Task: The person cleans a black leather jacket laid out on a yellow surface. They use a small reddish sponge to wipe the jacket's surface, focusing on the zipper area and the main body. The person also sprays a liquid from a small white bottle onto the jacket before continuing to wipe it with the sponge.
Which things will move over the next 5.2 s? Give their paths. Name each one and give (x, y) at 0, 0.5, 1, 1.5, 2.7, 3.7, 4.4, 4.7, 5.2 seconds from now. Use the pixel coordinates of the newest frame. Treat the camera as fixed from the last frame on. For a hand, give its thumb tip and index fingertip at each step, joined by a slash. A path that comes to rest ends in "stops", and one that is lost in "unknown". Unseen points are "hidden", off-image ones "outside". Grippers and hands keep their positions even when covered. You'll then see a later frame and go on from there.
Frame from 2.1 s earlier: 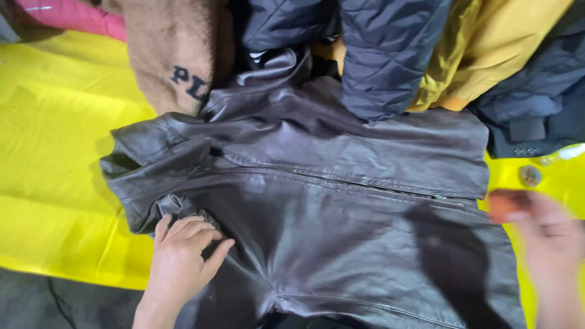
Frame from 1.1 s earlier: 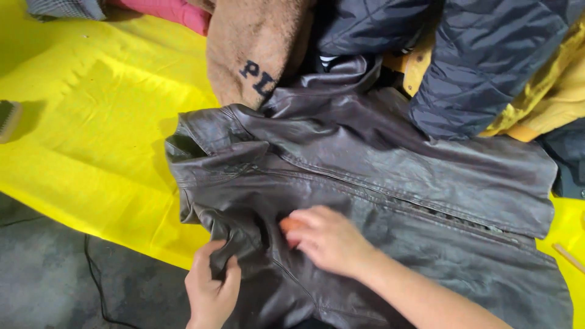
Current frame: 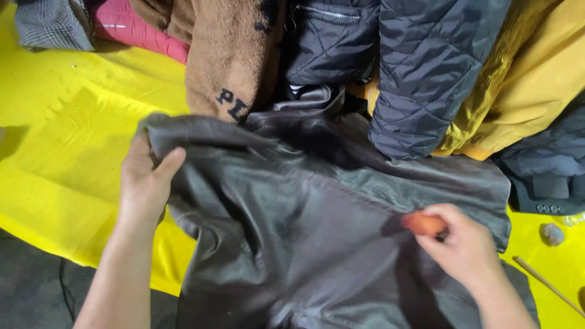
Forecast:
black leather jacket: (334, 206) (334, 209) (328, 211) (324, 214) (320, 210) stops
small reddish sponge: (424, 224) (413, 217) (297, 213) (295, 215) (287, 204) hidden (231, 202) (246, 196) (269, 186)
left hand: (180, 150)/(167, 129) (204, 194)/(197, 192) (202, 279)/(202, 250) (238, 238)/(241, 227) (254, 267)/(241, 210) (215, 214)/(214, 190) (230, 175)/(204, 149) (231, 181)/(203, 149) (227, 181)/(195, 148)
right hand: (419, 238)/(423, 215) (406, 230)/(417, 207) (311, 219)/(294, 215) (297, 230)/(293, 216) (294, 212)/(285, 210) (245, 233)/(236, 228) (234, 213)/(228, 202) (252, 191)/(251, 191) (272, 190)/(271, 187)

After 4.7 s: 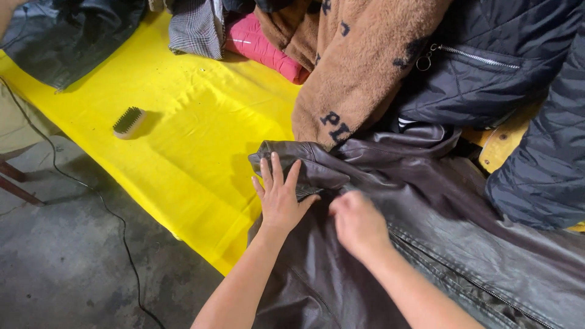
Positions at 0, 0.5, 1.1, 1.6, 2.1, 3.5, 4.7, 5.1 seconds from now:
black leather jacket: (400, 242) (400, 242) (400, 242) (400, 242) (400, 242) (414, 248) (412, 252) (410, 251)
small reddish sponge: (330, 216) (353, 212) (351, 220) (348, 228) (349, 227) hidden (370, 253) (350, 245)
left hand: (316, 198)/(298, 161) (313, 196)/(291, 159) (312, 194)/(292, 159) (316, 189)/(293, 158) (313, 185)/(288, 155) (316, 178)/(306, 167) stops
right hand: (336, 213)/(334, 212) (356, 216)/(355, 213) (355, 219)/(354, 221) (352, 236)/(349, 230) (355, 232)/(346, 228) (344, 209)/(341, 210) (374, 258)/(370, 257) (351, 250)/(347, 233)

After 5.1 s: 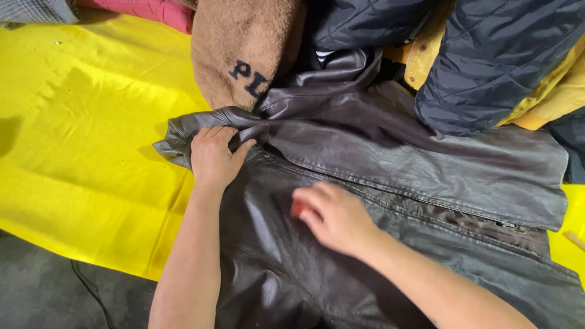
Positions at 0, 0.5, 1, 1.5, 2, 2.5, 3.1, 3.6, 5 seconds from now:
small reddish sponge: (300, 207) (291, 214) (271, 213) (259, 208) (242, 204) (254, 232) (243, 214) (276, 231) (299, 233)
right hand: (302, 213)/(294, 196) (294, 218)/(286, 204) (275, 220)/(263, 207) (266, 212)/(252, 207) (251, 209)/(238, 204) (268, 229)/(254, 244) (251, 216)/(235, 209) (287, 223)/(273, 242) (307, 240)/(300, 237)

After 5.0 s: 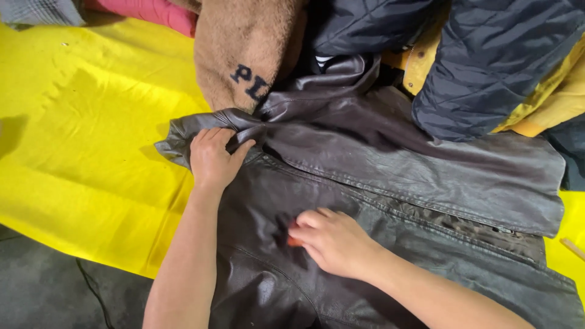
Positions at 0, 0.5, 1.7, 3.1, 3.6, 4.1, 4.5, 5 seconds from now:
small reddish sponge: (295, 235) (280, 221) (276, 232) (314, 192) (293, 173) (285, 209) (320, 210) (353, 217)
left hand: (253, 139)/(233, 135) (250, 160)/(231, 131) (223, 210)/(211, 193) (253, 152)/(233, 112) (249, 146)/(236, 142) (245, 140)/(234, 141) stops
right hand: (303, 242)/(296, 239) (289, 227)/(276, 218) (285, 245)/(271, 233) (313, 198)/(305, 185) (298, 179)/(291, 177) (288, 214)/(281, 212) (325, 216)/(315, 209) (356, 220)/(350, 217)

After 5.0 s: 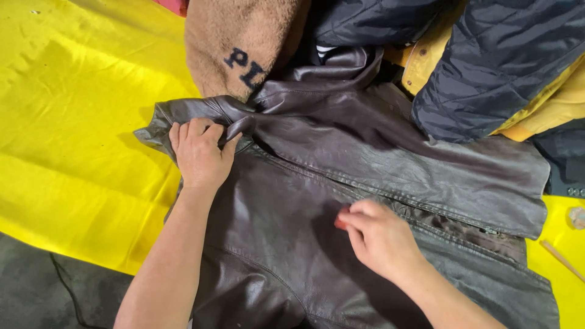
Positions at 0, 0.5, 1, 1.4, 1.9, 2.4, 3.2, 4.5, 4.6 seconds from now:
small reddish sponge: (344, 220) (264, 156) (256, 160) (304, 186) (312, 188) (303, 191) (313, 225) (356, 198) (374, 207)
right hand: (347, 224)/(340, 220) (266, 168)/(264, 165) (262, 172)/(256, 169) (309, 194)/(304, 192) (315, 198)/(310, 193) (304, 201)/(301, 191) (320, 233)/(309, 231) (359, 205)/(348, 203) (376, 213)/(366, 210)

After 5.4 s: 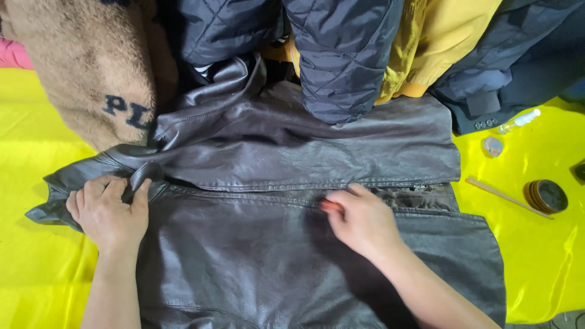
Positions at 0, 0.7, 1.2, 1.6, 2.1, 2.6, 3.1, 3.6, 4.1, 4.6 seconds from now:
small reddish sponge: (330, 207) (294, 196) (246, 199) (184, 186) (247, 195) (309, 206) (321, 209) (308, 208) (308, 207) (346, 207)
left hand: (146, 180)/(126, 184) (170, 183)/(140, 180) (155, 181)/(134, 187) (150, 177)/(131, 188) (150, 179)/(130, 189) (149, 180)/(129, 187) (146, 183)/(127, 191) stops
right hand: (333, 209)/(328, 205) (286, 197)/(290, 196) (250, 207)/(246, 201) (191, 195)/(184, 186) (243, 206)/(243, 197) (309, 209)/(307, 208) (321, 214)/(317, 210) (307, 214)/(305, 209) (311, 215)/(306, 207) (342, 209)/(340, 202)

